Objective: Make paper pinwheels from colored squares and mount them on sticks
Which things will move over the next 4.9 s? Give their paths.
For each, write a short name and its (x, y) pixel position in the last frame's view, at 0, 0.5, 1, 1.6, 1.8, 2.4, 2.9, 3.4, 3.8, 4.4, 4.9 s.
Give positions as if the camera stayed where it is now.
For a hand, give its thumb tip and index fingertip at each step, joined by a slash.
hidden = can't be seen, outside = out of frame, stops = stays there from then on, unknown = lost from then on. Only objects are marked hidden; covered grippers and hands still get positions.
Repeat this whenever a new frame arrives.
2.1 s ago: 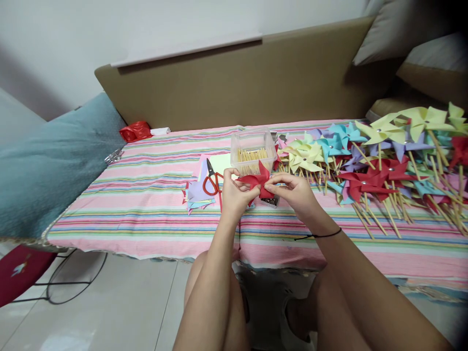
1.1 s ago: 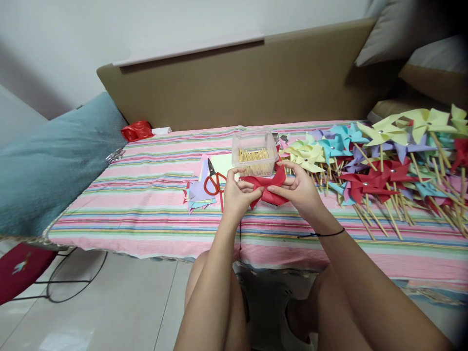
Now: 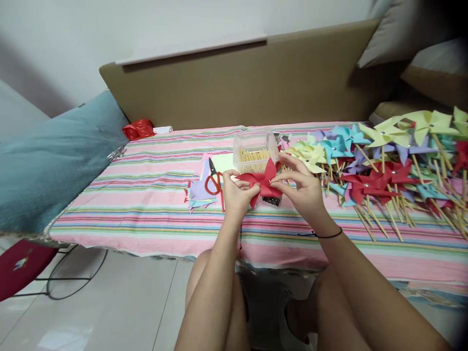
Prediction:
red paper pinwheel: (263, 182) (264, 182) (265, 181) (266, 182) (267, 182) (268, 182) (269, 183) (268, 184) (265, 182) (235, 185) (223, 179)
left hand: (260, 184)/(238, 176) (263, 186)/(240, 175) (264, 185)/(242, 175) (264, 186)/(243, 174) (265, 187)/(243, 173) (265, 189)/(246, 175) (267, 187)/(248, 174) (267, 185)/(247, 175) (267, 182)/(243, 173) (236, 180)/(219, 179) (223, 174)/(211, 176)
right hand: (273, 182)/(270, 184) (267, 187)/(268, 186) (267, 186)/(269, 186) (267, 186)/(269, 186) (267, 186)/(269, 187) (268, 186)/(270, 185) (269, 184)/(273, 182) (269, 182)/(284, 166) (272, 175)/(282, 164) (257, 150)/(256, 151) (247, 155)/(250, 152)

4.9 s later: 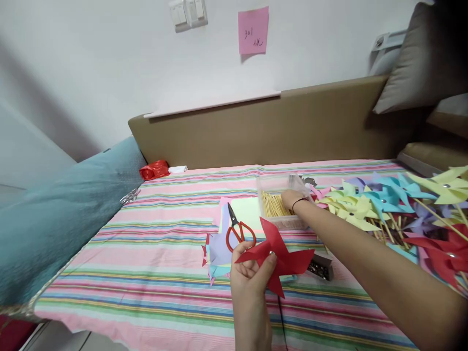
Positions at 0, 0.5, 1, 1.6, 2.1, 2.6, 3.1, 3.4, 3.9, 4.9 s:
red paper pinwheel: (273, 256) (285, 262) (320, 276) (345, 287) (338, 297) (341, 296) (341, 300) (341, 299) (344, 302) (351, 314)
wooden stick: hidden (289, 197) (338, 252) (375, 288) (369, 304) (371, 303) (371, 304) (373, 307) (376, 308) (383, 320)
left hand: (275, 252)/(251, 244) (283, 261)/(256, 248) (321, 276)/(277, 241) (350, 292)/(302, 245) (349, 296)/(297, 245) (355, 297)/(298, 247) (357, 302)/(297, 252) (360, 305)/(296, 254) (358, 302)/(297, 250) (364, 311)/(297, 234)
right hand: (274, 198)/(276, 194) (279, 187)/(280, 186) (352, 266)/(334, 266) (374, 302)/(364, 306) (379, 308)/(364, 308) (378, 305)/(363, 300) (377, 305)/(364, 299) (374, 308)/(365, 301) (376, 310)/(369, 306) (378, 317)/(371, 316)

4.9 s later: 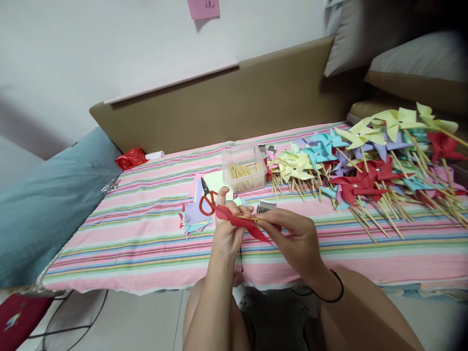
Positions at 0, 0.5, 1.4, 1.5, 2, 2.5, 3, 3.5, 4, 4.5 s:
red paper pinwheel: (244, 222) (253, 194) (248, 199) (246, 200) (252, 205) (254, 204) (255, 206) (257, 207) (258, 207) (243, 202)
wooden stick: (260, 221) (274, 199) (268, 208) (266, 209) (270, 215) (272, 214) (273, 216) (275, 216) (276, 216) (262, 209)
left hand: (243, 216)/(224, 185) (251, 203)/(241, 191) (245, 199)/(224, 196) (244, 200)/(224, 196) (252, 206)/(232, 198) (253, 207)/(233, 198) (256, 207)/(235, 199) (257, 207)/(237, 201) (259, 206)/(238, 197) (241, 200)/(220, 196)
right hand: (259, 221)/(252, 220) (278, 203)/(278, 200) (263, 211)/(284, 189) (262, 211)/(284, 184) (259, 212)/(273, 187) (258, 210)/(275, 186) (259, 211)/(278, 189) (261, 212)/(279, 190) (261, 210)/(281, 189) (267, 215)/(273, 198)

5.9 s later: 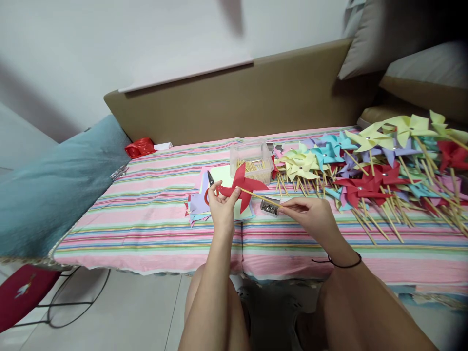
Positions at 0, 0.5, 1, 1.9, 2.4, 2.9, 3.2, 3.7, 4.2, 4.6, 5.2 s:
red paper pinwheel: (241, 187) (242, 186) (243, 187) (243, 187) (244, 188) (244, 188) (244, 187) (242, 191) (243, 198) (246, 182) (254, 170)
left hand: (240, 188)/(221, 183) (242, 189)/(221, 181) (243, 190)/(222, 182) (244, 190)/(223, 184) (244, 191)/(223, 185) (244, 191)/(224, 187) (241, 189)/(225, 185) (240, 188)/(224, 185) (237, 188)/(232, 190) (215, 182)/(225, 185) (262, 196)/(256, 191)
right hand: (279, 208)/(279, 208) (279, 208)/(279, 209) (279, 209)/(279, 209) (279, 212)/(279, 212) (279, 212)/(279, 213) (279, 213)/(279, 214) (280, 212)/(280, 212) (281, 212)/(281, 212) (282, 212)/(281, 214) (283, 208)/(283, 209) (271, 208)/(270, 213)

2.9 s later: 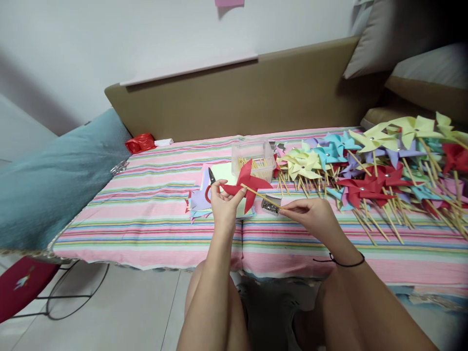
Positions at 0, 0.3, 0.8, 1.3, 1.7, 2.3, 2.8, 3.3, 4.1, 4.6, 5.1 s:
red paper pinwheel: (246, 185) (246, 184) (244, 188) (244, 195) (248, 179) (257, 168) (239, 167) (300, 154) (388, 133) (395, 140) (395, 140)
wooden stick: (263, 197) (263, 196) (263, 199) (262, 202) (267, 191) (269, 194) (258, 193) (318, 182) (410, 166) (398, 166) (398, 166)
left hand: (247, 188)/(226, 183) (243, 186)/(227, 181) (242, 185)/(225, 182) (239, 185)/(234, 187) (217, 179)/(227, 182) (264, 193)/(258, 189) (265, 189)/(260, 185) (258, 190)/(251, 187) (243, 187)/(239, 187) unknown
right hand: (280, 211)/(281, 212) (282, 210)/(282, 210) (283, 210)/(282, 210) (284, 210)/(283, 212) (285, 206)/(285, 208) (273, 206)/(272, 211) (269, 208)/(268, 214) unknown

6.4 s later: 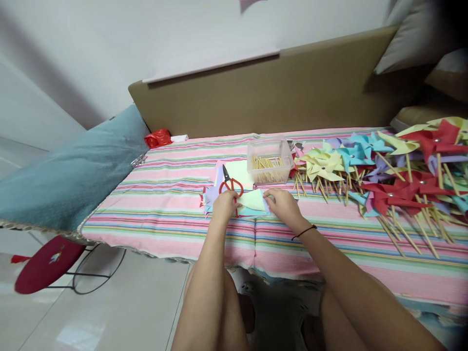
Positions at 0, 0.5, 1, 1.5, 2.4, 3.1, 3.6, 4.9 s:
pale green paper square with diagonal cuts: (252, 200) (255, 183) (264, 176) (263, 177) (270, 188) (263, 190) hidden (212, 202)
light blue paper square: (252, 210) (256, 197) (256, 202) (252, 202) hidden (250, 206) stops
left hand: (240, 206)/(241, 200) (229, 183)/(231, 183) (261, 208)/(255, 201) (260, 211)/(245, 201) (267, 188)/(267, 188) (254, 190)/(253, 188) unknown
right hand: (267, 199)/(261, 199) (265, 196)/(258, 190) (281, 187)/(274, 179) (279, 188)/(273, 180) (299, 204)/(292, 208) (295, 199)/(287, 202) (274, 200)/(265, 200) (228, 197)/(226, 197)

